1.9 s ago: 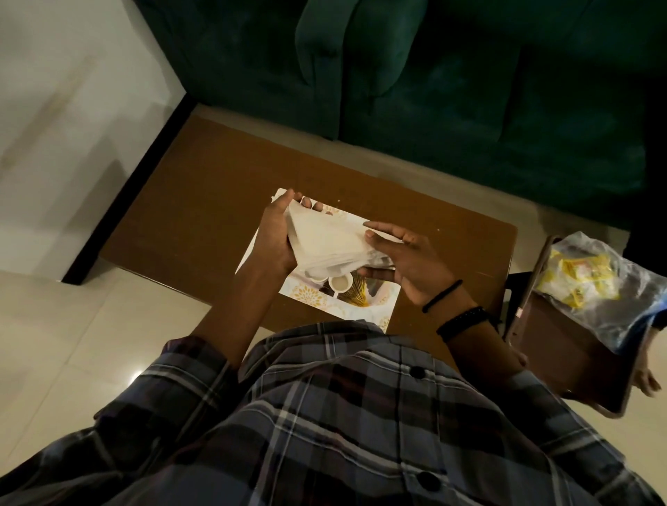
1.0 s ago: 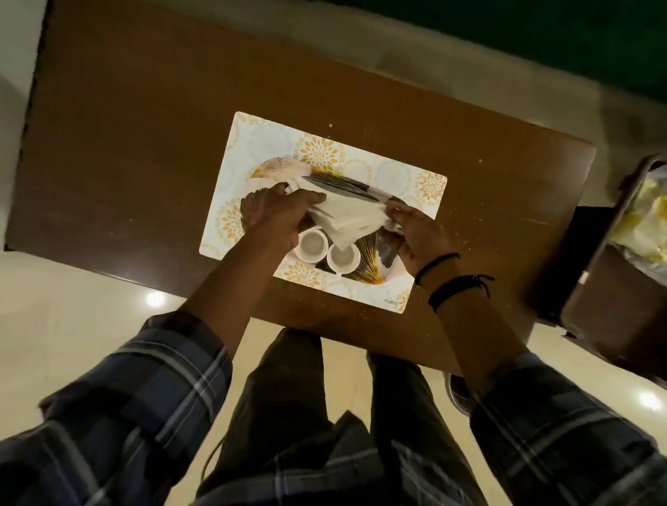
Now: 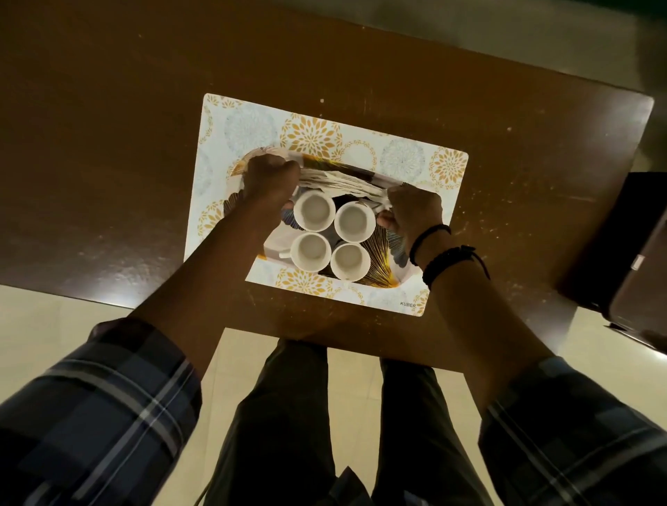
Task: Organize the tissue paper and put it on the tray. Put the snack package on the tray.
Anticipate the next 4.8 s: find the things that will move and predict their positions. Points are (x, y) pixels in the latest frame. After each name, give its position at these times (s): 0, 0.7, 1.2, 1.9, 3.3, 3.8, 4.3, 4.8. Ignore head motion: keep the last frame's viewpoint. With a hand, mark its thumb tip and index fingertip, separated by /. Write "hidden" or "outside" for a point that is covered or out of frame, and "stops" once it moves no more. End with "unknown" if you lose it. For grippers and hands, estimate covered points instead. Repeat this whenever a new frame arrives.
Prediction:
clear zip bag with blue seal: outside outside outside outside (507, 290) (455, 270) (398, 248) (377, 224)
yellow soya chunks packet: outside outside outside outside (476, 269) (501, 238) (521, 214) (532, 230)
left hand: (294, 165)/(288, 166) (533, 209)/(522, 176) (587, 250)/(588, 226) (602, 263)/(572, 251) (457, 296)/(478, 282) unknown
right hand: (382, 194)/(386, 200) (653, 244)/(662, 233) outside outside unknown

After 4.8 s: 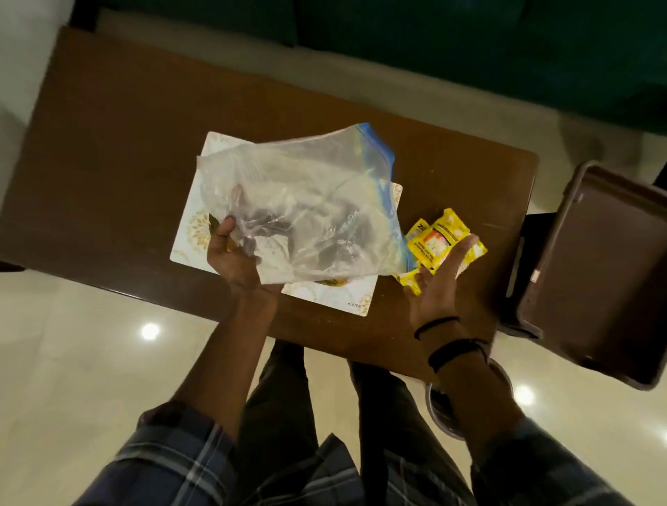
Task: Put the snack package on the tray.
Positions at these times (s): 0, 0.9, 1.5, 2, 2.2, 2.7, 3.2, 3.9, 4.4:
clear zip bag with blue seal: (304, 207) (310, 261) (350, 277) (422, 327) (459, 357) (502, 418) (492, 392) (496, 385) (496, 385)
left hand: (244, 219)/(239, 193) (264, 224)/(253, 189) (332, 300)/(323, 266) (418, 337)/(424, 290) (449, 364)/(453, 316) (488, 402)/(492, 356) (473, 377)/(476, 341) (432, 275)/(449, 251) (421, 265)/(434, 236)
right hand: (464, 233)/(438, 252) (377, 258)/(408, 223) (383, 279)/(398, 273) (463, 343)/(471, 330) (490, 383)/(479, 362) (508, 433)/(519, 442) (497, 394)/(520, 406) (435, 303)/(446, 300) (425, 271)/(452, 266)

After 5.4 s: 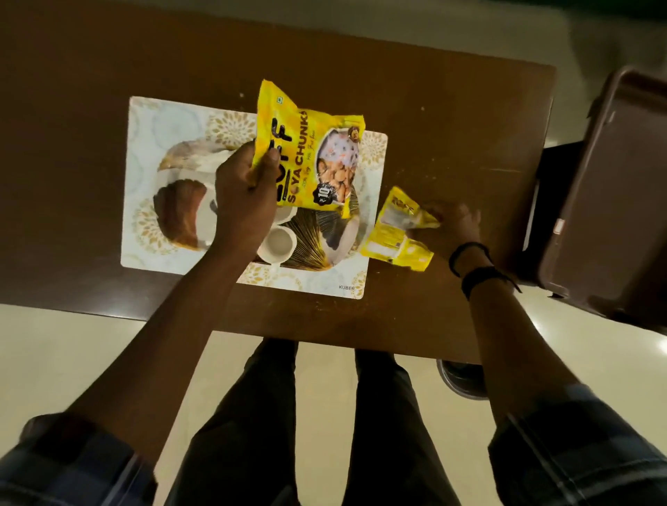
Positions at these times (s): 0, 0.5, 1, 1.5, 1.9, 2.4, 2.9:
yellow soya chunks packet: (311, 152) (239, 193) (124, 191) (181, 205) (181, 208) (181, 215) (174, 214)
yellow soya chunks packet: (401, 230) (372, 212) (341, 218) (340, 228) (339, 228) (340, 224) (332, 220)
left hand: (271, 147)/(280, 156) (185, 192)/(198, 199) (78, 190)/(102, 196) (157, 214)/(142, 201) (163, 225)/(156, 214) (165, 228)/(156, 223) (184, 239)/(134, 204)
right hand: (409, 230)/(423, 207) (386, 237)/(374, 225) (341, 235)/(382, 179) (336, 238)/(363, 216) (337, 243)/(365, 215) (338, 238)/(361, 211) (317, 239)/(369, 199)

